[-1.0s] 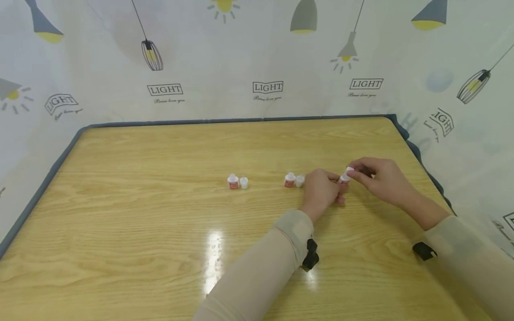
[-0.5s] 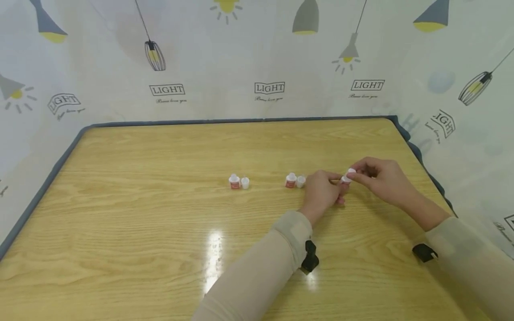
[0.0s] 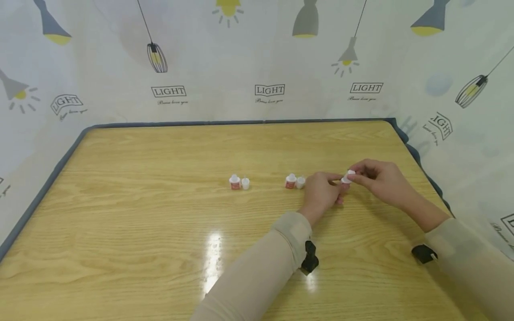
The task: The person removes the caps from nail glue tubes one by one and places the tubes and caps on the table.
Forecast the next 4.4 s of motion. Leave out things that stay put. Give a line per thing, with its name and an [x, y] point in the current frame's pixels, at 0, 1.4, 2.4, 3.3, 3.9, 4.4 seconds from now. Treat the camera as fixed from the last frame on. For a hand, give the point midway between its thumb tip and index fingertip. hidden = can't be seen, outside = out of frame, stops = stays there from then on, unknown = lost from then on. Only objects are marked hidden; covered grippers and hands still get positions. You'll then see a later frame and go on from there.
right hand: [344, 174] [346, 173] [346, 173] [348, 171] [345, 174] [351, 165]

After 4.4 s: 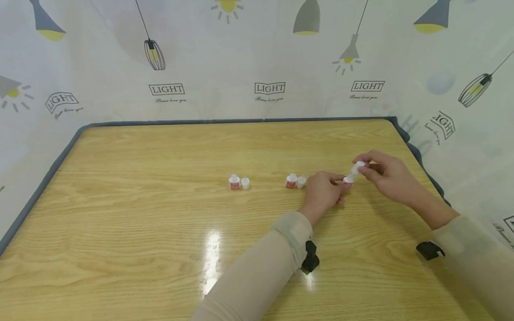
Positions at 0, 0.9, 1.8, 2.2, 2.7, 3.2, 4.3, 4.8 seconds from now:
white nail glue cap: [358, 167] [362, 166] [361, 167] [362, 165] [362, 165] [367, 162] [363, 176] [358, 184]
right hand: [353, 165] [354, 164] [353, 165] [354, 164] [354, 164] [363, 160] [355, 176] [349, 184]

